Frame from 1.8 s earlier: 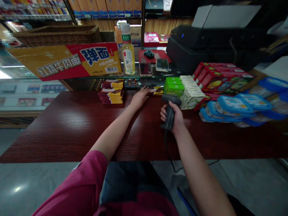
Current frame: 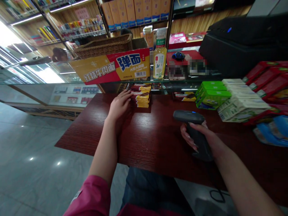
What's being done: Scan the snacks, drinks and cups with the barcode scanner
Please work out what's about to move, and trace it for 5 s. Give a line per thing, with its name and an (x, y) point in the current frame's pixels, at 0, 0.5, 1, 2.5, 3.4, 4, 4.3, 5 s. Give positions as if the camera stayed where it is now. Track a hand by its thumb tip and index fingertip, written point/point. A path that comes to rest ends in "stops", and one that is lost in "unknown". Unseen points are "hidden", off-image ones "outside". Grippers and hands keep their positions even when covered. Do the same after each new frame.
dark gray barcode scanner: (194, 131) (204, 123) (209, 122) (196, 129) (208, 124) (211, 122) (210, 126) (198, 130)
yellow and maroon snack packet: (184, 96) (184, 96) (188, 98) (141, 88) stops
yellow and maroon snack packet: hidden hidden hidden (185, 96) (185, 96) (183, 105) (186, 102) (173, 108)
left hand: (130, 99)/(134, 94) (162, 107)/(168, 101) (179, 100)/(181, 98) (132, 98)/(135, 94) (164, 106)/(171, 98) (178, 109)/(184, 101) (176, 106)/(175, 105) (166, 107)/(165, 114)
right hand: (187, 123)/(184, 132) (199, 114)/(194, 121) (206, 111)/(199, 118) (190, 122)/(186, 130) (205, 114)/(197, 121) (208, 112)/(199, 119) (208, 116)/(200, 124) (192, 121)/(189, 130)

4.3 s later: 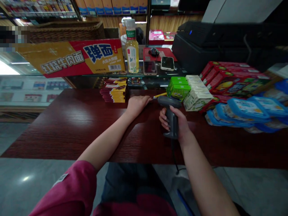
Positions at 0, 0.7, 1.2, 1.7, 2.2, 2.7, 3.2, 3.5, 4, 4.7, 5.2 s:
dark gray barcode scanner: (171, 115) (163, 119) (164, 118) (163, 117) (187, 120) (205, 122) (174, 131) (172, 129) (172, 131) stops
yellow and maroon snack packet: (159, 96) (147, 102) (124, 83) (117, 82) stops
green snack box: (180, 92) (180, 92) (180, 92) (180, 92) (180, 92) (173, 93) (145, 106) (146, 106) (145, 105) (143, 104) (125, 113)
left hand: (149, 100)/(149, 99) (140, 101)/(140, 108) (112, 90)/(116, 84) (105, 89)/(109, 86) (164, 102)/(164, 95) (170, 94)/(167, 92) (141, 103)/(143, 106) (143, 103)/(144, 104) (142, 103)/(143, 104) (140, 103)/(141, 103) (122, 117)/(121, 109)
right hand: (169, 106)/(165, 114) (158, 112)/(157, 121) (160, 111)/(157, 120) (159, 111)/(157, 119) (184, 111)/(177, 118) (205, 115)/(197, 120) (175, 126)/(167, 134) (171, 126)/(165, 134) (170, 125)/(165, 134) (170, 127)/(162, 133) (168, 126)/(161, 134)

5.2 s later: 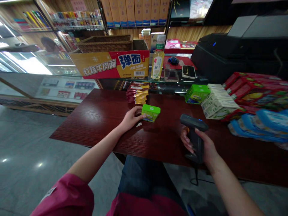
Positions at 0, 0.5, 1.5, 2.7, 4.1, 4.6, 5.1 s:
dark gray barcode scanner: (195, 135) (180, 128) (212, 124) (196, 130) (186, 131) (185, 130) (209, 126)
green snack box: (150, 113) (133, 101) (133, 97) stops
green snack box: (198, 94) (198, 94) (198, 94) (164, 108) (127, 108) (131, 105) (132, 102)
left hand: (146, 116)/(145, 110) (129, 104)/(127, 103) (159, 118)/(157, 117) (159, 107)/(160, 108) (124, 113)/(123, 106) (129, 110)/(127, 107) (150, 122)/(153, 115)
right hand: (193, 129)/(185, 136) (179, 121)/(174, 131) (211, 116)/(201, 122) (196, 124)/(189, 133) (183, 125)/(178, 134) (184, 124)/(178, 131) (207, 120)/(196, 121)

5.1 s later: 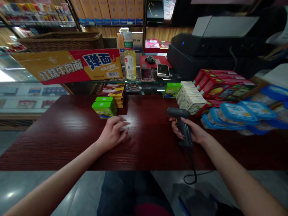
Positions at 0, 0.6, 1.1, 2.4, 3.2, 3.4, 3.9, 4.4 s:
dark gray barcode scanner: (182, 124) (185, 121) (184, 123) (165, 133) (174, 132) (196, 138) (261, 167) (240, 164)
green snack box: (172, 90) (174, 89) (140, 112) (105, 123) (99, 116) stops
small tub with blue lid: (237, 115) (237, 115) (237, 115) (237, 115) (237, 115) (237, 115) (238, 115) (198, 117)
left hand: (124, 128)/(125, 121) (170, 94)/(166, 89) (137, 110)/(139, 108) (101, 128)/(97, 122) (97, 124)/(83, 109) (109, 129)/(103, 125) (225, 125)/(234, 104) (198, 118)/(195, 108)
right hand: (179, 119)/(171, 121) (187, 114)/(178, 120) (180, 119)/(178, 125) (162, 126)/(158, 135) (173, 126)/(166, 131) (194, 135)/(184, 134) (260, 161)/(246, 157) (237, 163)/(225, 162)

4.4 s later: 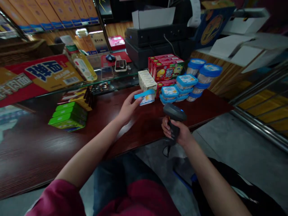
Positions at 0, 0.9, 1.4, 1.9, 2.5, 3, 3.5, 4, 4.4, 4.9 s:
dark gray barcode scanner: (174, 121) (116, 126) (116, 126) (117, 125) (97, 130) (91, 128) (91, 128) (102, 124) (146, 119) (176, 118)
small tub with blue lid: (145, 97) (94, 116) (99, 114) (96, 118) (36, 150) (60, 111) (66, 103) (59, 103) stops
left hand: (143, 98)/(144, 91) (82, 109)/(98, 108) (88, 109)/(105, 108) (86, 114)/(93, 109) (41, 155)/(30, 150) (61, 115)/(62, 108) (62, 109)/(67, 101) (37, 112)/(36, 99) (97, 121)/(101, 113) (166, 98)/(169, 90)
right hand: (171, 121)/(167, 124) (110, 124)/(112, 130) (110, 124)/(113, 130) (112, 123)/(114, 129) (92, 128)/(95, 133) (88, 125)/(90, 131) (89, 125)/(89, 131) (98, 121)/(100, 126) (143, 117)/(142, 120) (178, 111)/(177, 115)

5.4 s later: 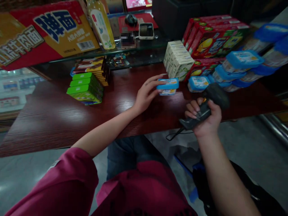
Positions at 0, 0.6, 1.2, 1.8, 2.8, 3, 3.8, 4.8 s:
dark gray barcode scanner: (207, 107) (134, 106) (132, 108) (135, 106) (134, 110) (134, 109) (144, 109) (213, 108)
small tub with blue lid: (167, 86) (112, 93) (110, 95) (109, 94) (67, 96) (74, 85) (77, 82) (63, 80)
left hand: (161, 88)/(167, 83) (102, 92)/(108, 88) (102, 88)/(113, 89) (110, 98)/(113, 89) (71, 101)/(65, 87) (77, 93)/(72, 78) (79, 90)/(77, 79) (85, 110)/(75, 93)
right hand: (204, 100)/(203, 104) (129, 103)/(129, 108) (127, 106)/(128, 113) (129, 103)/(130, 111) (127, 103)/(129, 109) (128, 103)/(130, 109) (136, 105)/(141, 108) (214, 100)/(209, 104)

